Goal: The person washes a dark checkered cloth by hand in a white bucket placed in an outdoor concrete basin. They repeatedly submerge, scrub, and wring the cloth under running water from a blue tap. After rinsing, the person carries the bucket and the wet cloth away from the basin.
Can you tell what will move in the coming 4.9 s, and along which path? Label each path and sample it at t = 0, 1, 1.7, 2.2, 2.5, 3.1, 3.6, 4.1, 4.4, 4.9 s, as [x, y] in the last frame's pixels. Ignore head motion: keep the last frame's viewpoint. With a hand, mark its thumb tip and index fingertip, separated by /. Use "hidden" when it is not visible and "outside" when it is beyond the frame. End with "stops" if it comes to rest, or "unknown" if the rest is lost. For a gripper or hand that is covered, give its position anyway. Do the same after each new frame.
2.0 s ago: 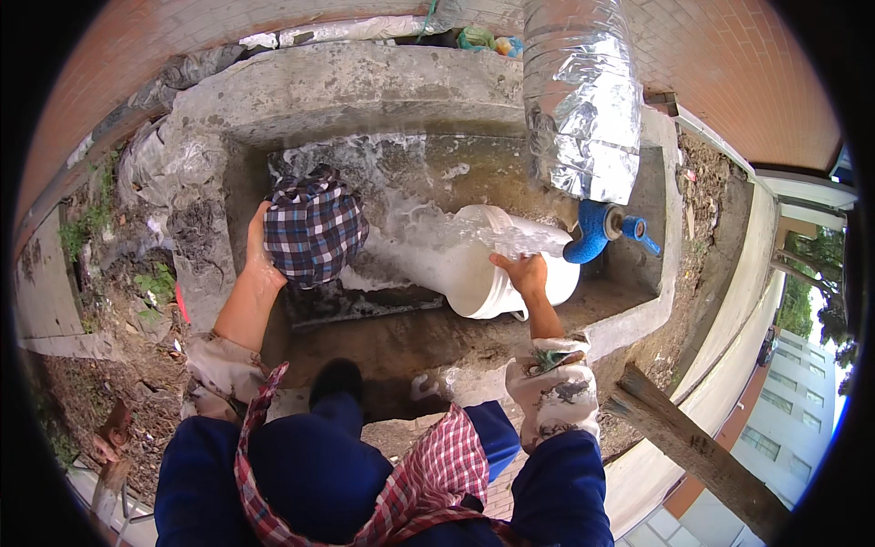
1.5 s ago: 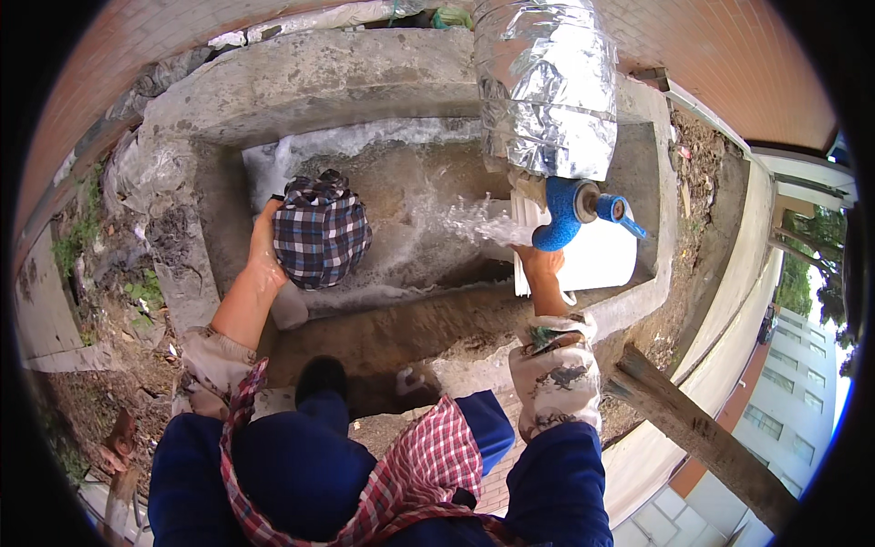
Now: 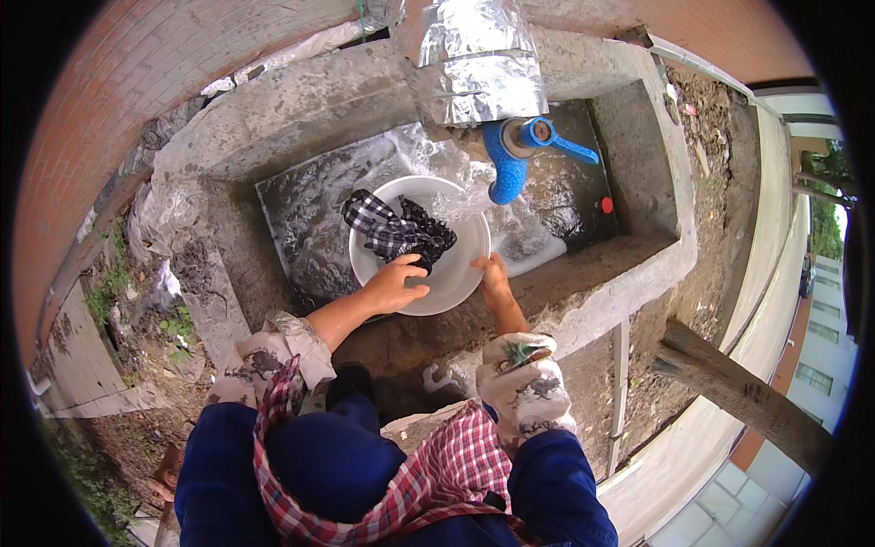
left hand: [422, 287]/[421, 271] [380, 286]/[368, 278] [419, 191]/[431, 195] [451, 184]/[466, 191] [471, 194]/[472, 203] [417, 201]/[427, 208] [368, 227]/[360, 212] [362, 237]/[348, 219] [365, 222]/[351, 204] [366, 211]/[362, 210]
right hand: [474, 261]/[477, 254] [482, 257]/[488, 260] [476, 208]/[462, 201] [484, 199]/[473, 198] [487, 202]/[478, 206] [453, 205]/[446, 201] [456, 241]/[448, 240] [467, 263]/[476, 249] [459, 239]/[461, 237] [467, 203]/[457, 200]

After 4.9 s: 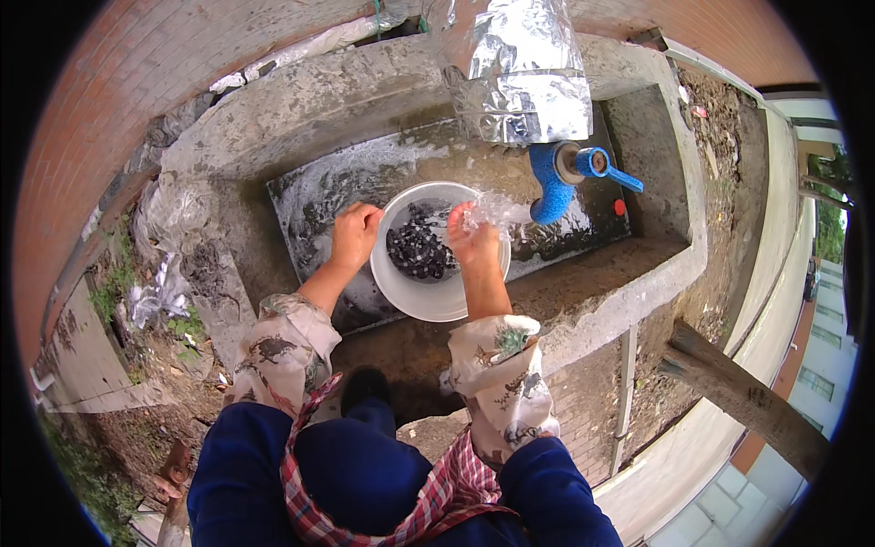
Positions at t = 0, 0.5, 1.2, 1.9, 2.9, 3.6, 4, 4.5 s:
dark checkered cloth: [420, 245] [420, 245] [420, 245] [420, 245] [434, 247] [431, 235] [519, 256] [425, 238]
left hand: [381, 213]/[378, 212] [304, 198]/[309, 206] [344, 238]/[357, 246] [358, 264]/[334, 230] [378, 269]/[368, 228] [394, 264]/[392, 217] [402, 272]/[425, 247] [412, 312]/[425, 295]
right hand: [484, 205]/[474, 203] [457, 216]/[452, 214] [322, 282]/[327, 262] [396, 286]/[390, 282] [420, 262]/[433, 268] [491, 335]/[467, 322] [585, 361]/[613, 298] [446, 298]/[461, 268]

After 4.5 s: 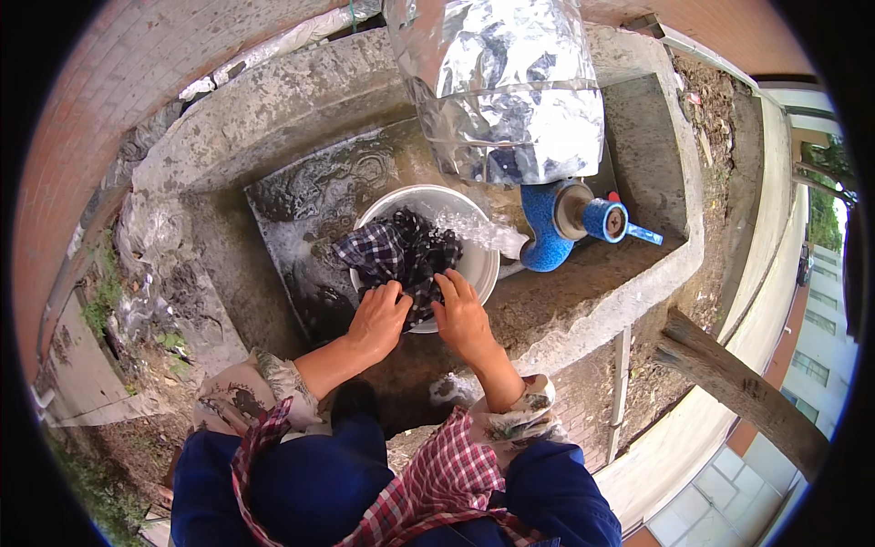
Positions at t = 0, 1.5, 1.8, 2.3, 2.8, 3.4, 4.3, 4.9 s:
dark checkered cloth: [401, 257] [411, 246] [412, 244] [412, 250] [411, 250] [436, 312] [409, 256] [406, 264]
left hand: [395, 323]/[406, 306] [368, 305]/[370, 297] [365, 306]/[367, 298] [373, 299]/[374, 292] [371, 277]/[365, 267] [410, 278]/[423, 277] [388, 294]/[381, 277] [384, 249]/[370, 262]
right hand: [429, 307]/[443, 275] [383, 273]/[386, 248] [385, 271]/[395, 248] [420, 257]/[423, 243] [390, 259]/[396, 253] [488, 318]/[469, 285] [392, 290]/[397, 253] [431, 267]/[421, 266]

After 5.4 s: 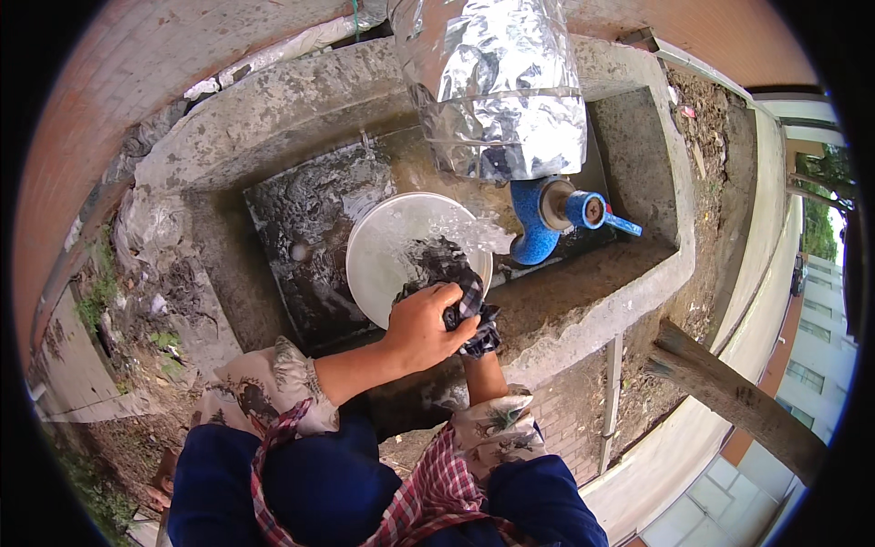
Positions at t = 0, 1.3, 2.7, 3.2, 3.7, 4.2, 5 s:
dark checkered cloth: [451, 290] [400, 304] [402, 278] [422, 294] [417, 298] [386, 278] [456, 286]
left hand: [472, 322]/[457, 306] [376, 252]/[366, 266] [377, 286]/[365, 283] [398, 273]/[395, 265] [412, 253]/[393, 242] [377, 288]/[365, 276] [446, 242]/[439, 222]
right hand: [476, 287]/[449, 270] [430, 302]/[412, 299] [404, 274]/[406, 266] [493, 299]/[459, 272] [451, 281]/[428, 273] [404, 288]/[407, 267] [500, 301]/[474, 265]

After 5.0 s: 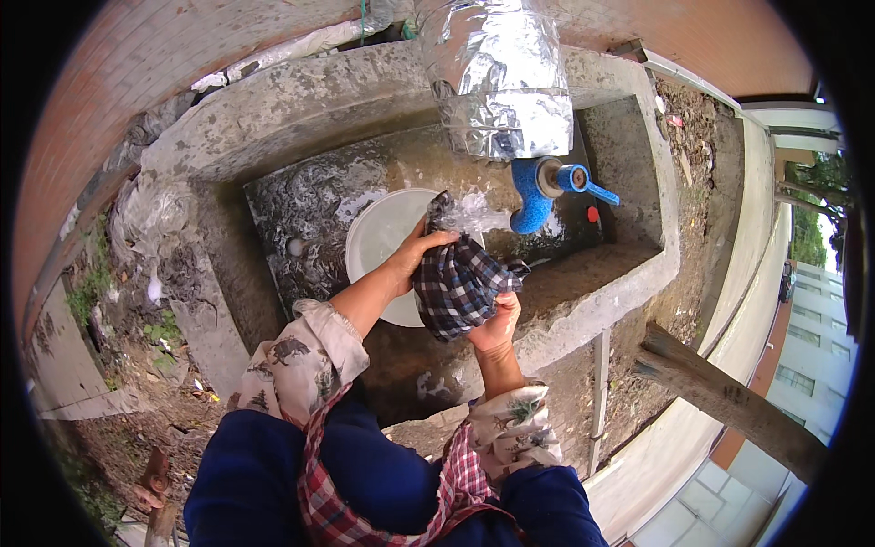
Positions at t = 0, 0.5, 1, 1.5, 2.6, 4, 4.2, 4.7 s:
dark checkered cloth: [459, 278] [448, 270] [456, 261] [447, 242] [440, 246] [459, 292] [456, 281] [409, 289]
left hand: [453, 235]/[445, 219] [464, 247]/[447, 239] [443, 228]/[431, 226] [439, 213]/[440, 209] [429, 221]/[434, 219] [451, 282]/[430, 248] [447, 379]/[452, 293] [372, 267]/[415, 262]
right hand: [501, 293]/[477, 259] [475, 254]/[457, 245] [484, 231]/[464, 231] [502, 226]/[478, 223] [544, 222]/[555, 204] [493, 270]/[480, 248] [499, 265]/[467, 242] [408, 312]/[417, 285]

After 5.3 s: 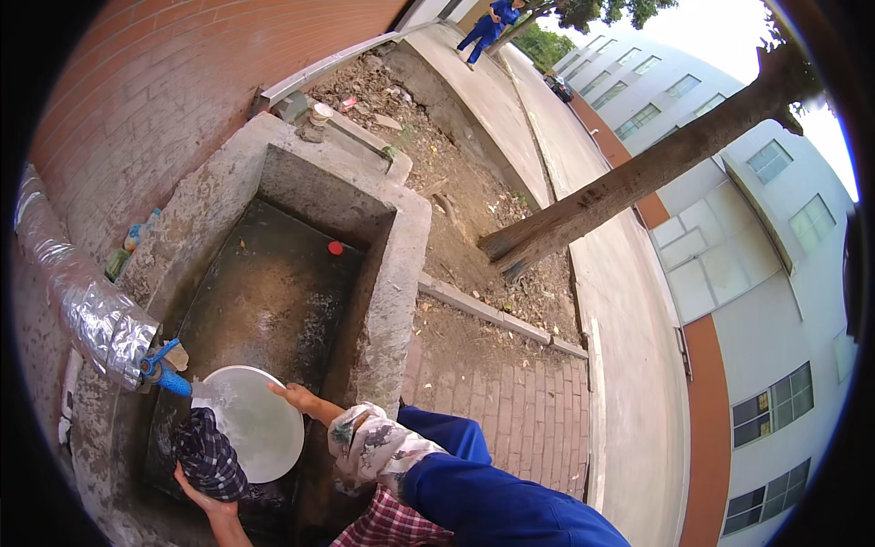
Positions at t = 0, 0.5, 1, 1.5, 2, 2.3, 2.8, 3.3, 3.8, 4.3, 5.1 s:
dark checkered cloth: [209, 455] [169, 486] [181, 488] [197, 470] [212, 464] [218, 450] [234, 419] [234, 429] [253, 432] [234, 426] [241, 413]
white plastic bucket: [246, 423] [228, 431] [265, 373] [289, 303] [263, 329] [230, 417] [248, 422] stops
left hand: [178, 460]/[193, 437] [150, 501]/[154, 476] [159, 501]/[163, 479] [168, 477]/[181, 460] [180, 463]/[195, 451] [191, 450]/[203, 451] [236, 427]/[241, 432] [225, 432]/[228, 410] [237, 430]/[235, 435] [258, 452]/[247, 433] [213, 452]/[198, 439]
right hand: [269, 386]/[286, 382] [253, 401]/[254, 397] [256, 388]/[267, 361] [268, 353]/[272, 323] [265, 346]/[274, 309] [263, 383]/[265, 376] [277, 387]/[283, 371] [265, 429]/[262, 405] [276, 420]/[259, 411] [259, 402]/[260, 384] [289, 396]/[290, 371]

